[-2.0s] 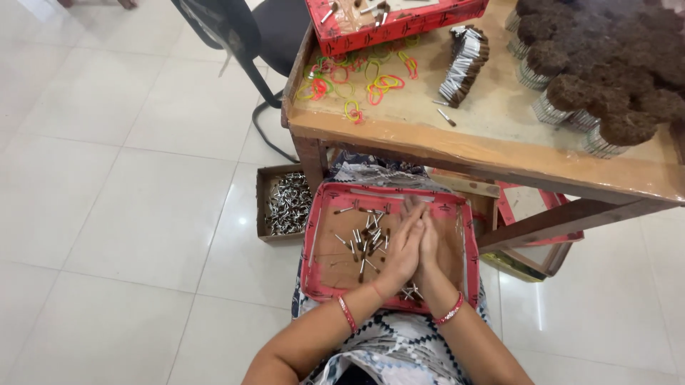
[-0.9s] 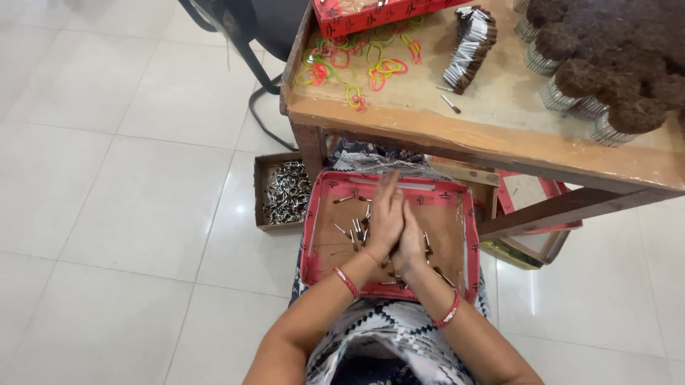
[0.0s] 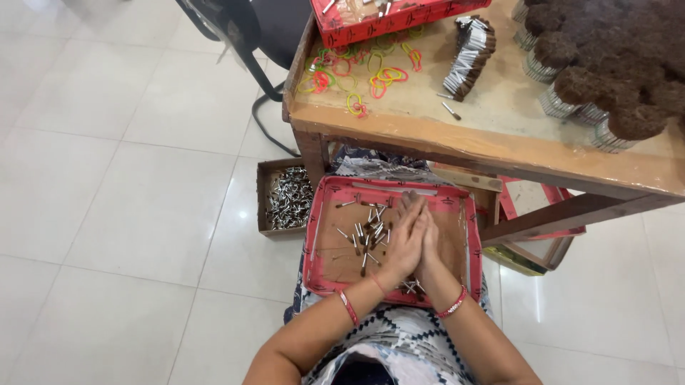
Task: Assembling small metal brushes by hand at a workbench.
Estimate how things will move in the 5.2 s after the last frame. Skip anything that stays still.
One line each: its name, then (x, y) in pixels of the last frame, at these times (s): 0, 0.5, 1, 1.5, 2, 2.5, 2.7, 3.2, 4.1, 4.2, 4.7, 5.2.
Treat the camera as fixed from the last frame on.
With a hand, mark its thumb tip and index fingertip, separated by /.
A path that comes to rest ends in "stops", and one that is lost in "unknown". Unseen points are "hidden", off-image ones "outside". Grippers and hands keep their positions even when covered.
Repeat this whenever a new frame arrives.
left hand: (422, 219)/(422, 199) (421, 221)/(421, 201) (419, 222)/(421, 203) (423, 220)/(423, 201) (421, 220)/(421, 199) (423, 220)/(422, 201) (415, 214)/(415, 196) (410, 211)/(412, 194) (410, 205)/(411, 190) (409, 204)/(408, 185) (408, 199)/(405, 180) (411, 197)/(409, 179)
right hand: (423, 215)/(411, 195) (416, 215)/(407, 198) (417, 214)/(402, 200) (408, 206)/(388, 203) (421, 212)/(410, 194) (420, 215)/(409, 197) (418, 208)/(399, 194) (417, 207)/(396, 201) (417, 214)/(398, 209) (417, 208)/(395, 203) (413, 206)/(394, 199) (415, 205)/(389, 196)

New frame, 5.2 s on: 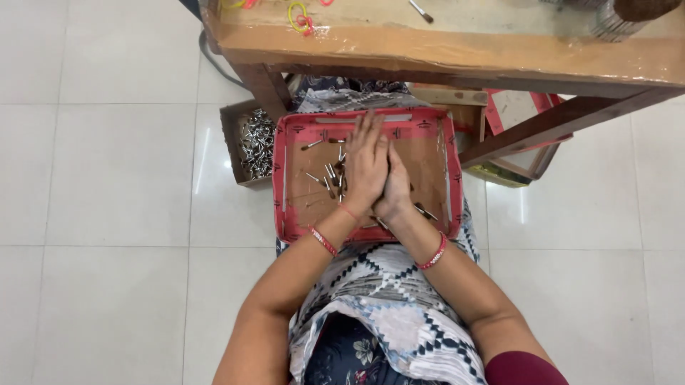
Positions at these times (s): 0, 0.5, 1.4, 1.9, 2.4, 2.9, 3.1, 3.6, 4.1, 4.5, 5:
bunch of small metal brush heads: (383, 176) (392, 165) (378, 173) (376, 165) (382, 163) (384, 162) (383, 162) (377, 178) (349, 193) (377, 180) (369, 174)
left hand: (384, 136)/(380, 114) (378, 131)/(391, 117) (366, 189)/(367, 180) (351, 152)/(352, 135) (367, 143)/(365, 117) (378, 183)/(377, 172) (381, 178)/(376, 170) (379, 150)/(379, 131) (376, 141)/(381, 138) (385, 167)/(384, 155) (348, 142)/(360, 129)
right hand: (391, 143)/(363, 136) (408, 145)/(382, 127) (389, 152)/(373, 143) (402, 140)/(375, 134) (390, 145)/(369, 137) (399, 144)/(380, 138) (399, 145)/(379, 141) (378, 160)/(355, 156) (358, 171)/(336, 173) (388, 154)/(366, 154) (379, 155)/(364, 149)

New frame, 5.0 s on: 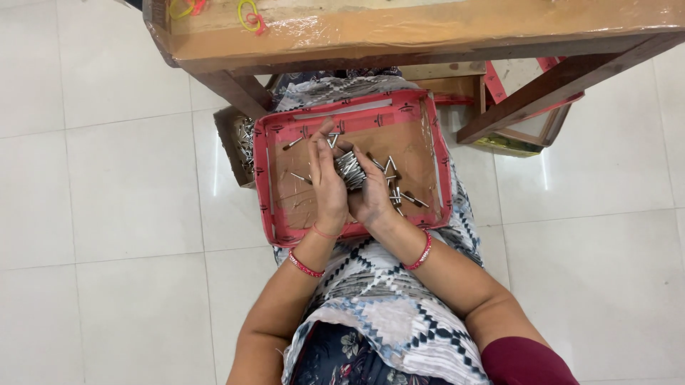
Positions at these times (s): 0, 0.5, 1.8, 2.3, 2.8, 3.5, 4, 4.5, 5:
left hand: (320, 141)/(333, 125) (349, 167)/(343, 161) (313, 152)/(317, 128) (354, 148)/(347, 120) (387, 127)/(387, 99) (397, 148)/(398, 123) (349, 149)/(352, 125) (375, 129)/(379, 103) (366, 119)/(367, 97)
right hand: (359, 149)/(342, 144) (375, 144)/(350, 144) (361, 149)/(345, 150) (364, 148)/(337, 144) (398, 134)/(380, 120) (400, 142)/(386, 124) (359, 138)/(339, 127) (385, 139)/(370, 123) (392, 137)/(384, 126)

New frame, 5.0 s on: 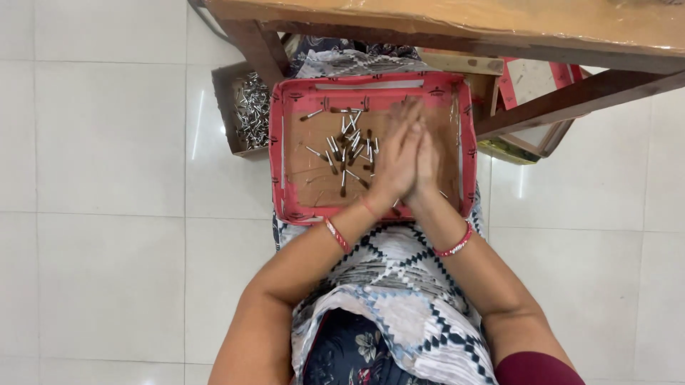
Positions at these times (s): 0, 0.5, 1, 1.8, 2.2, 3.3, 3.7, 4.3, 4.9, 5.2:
bunch of small metal brush heads: hidden hidden hidden (398, 164) (405, 138) (411, 137) (413, 137) hidden hidden hidden
left hand: (403, 110)/(405, 86) (403, 119)/(407, 94) (412, 118)/(413, 93) (407, 112)/(408, 85) (413, 125)/(418, 101) (401, 97)/(402, 73) (424, 120)/(426, 90) (413, 115)/(417, 87) (421, 116)/(421, 86) (409, 108)/(408, 82)
right hand: (423, 132)/(411, 119) (418, 131)/(402, 115) (427, 129)/(407, 114) (411, 126)/(391, 117) (425, 126)/(412, 103) (418, 121)/(402, 109) (434, 118)/(421, 93) (425, 124)/(401, 113) (421, 116)/(404, 106) (429, 116)/(406, 100)

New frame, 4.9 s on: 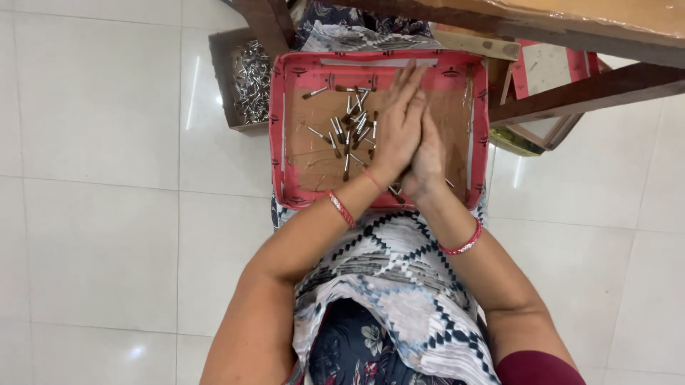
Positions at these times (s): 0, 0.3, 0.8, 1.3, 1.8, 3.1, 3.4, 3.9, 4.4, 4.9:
left hand: (432, 106)/(434, 75) (420, 97)/(420, 70) (428, 110)/(433, 83) (435, 110)/(441, 82) (436, 112)/(444, 82) (439, 108)/(445, 81) (445, 115)/(448, 84) (448, 128)/(451, 98) (440, 112)/(442, 82) (435, 111)/(440, 81)
right hand: (430, 107)/(412, 95) (439, 107)/(415, 89) (437, 105)/(416, 99) (457, 101)/(437, 92) (466, 104)/(445, 97) (470, 106)/(448, 92) (476, 97)/(433, 82) (471, 106)/(432, 82) (467, 103)/(440, 93) (462, 112)/(446, 100)

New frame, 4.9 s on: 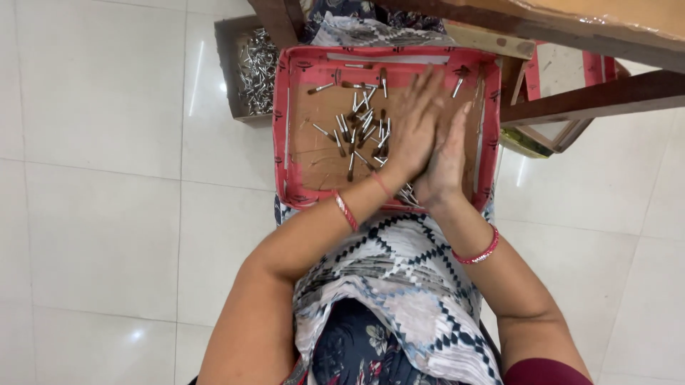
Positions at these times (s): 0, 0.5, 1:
right hand: (471, 115)/(454, 102) (476, 118)/(448, 98) (468, 126)/(447, 116)

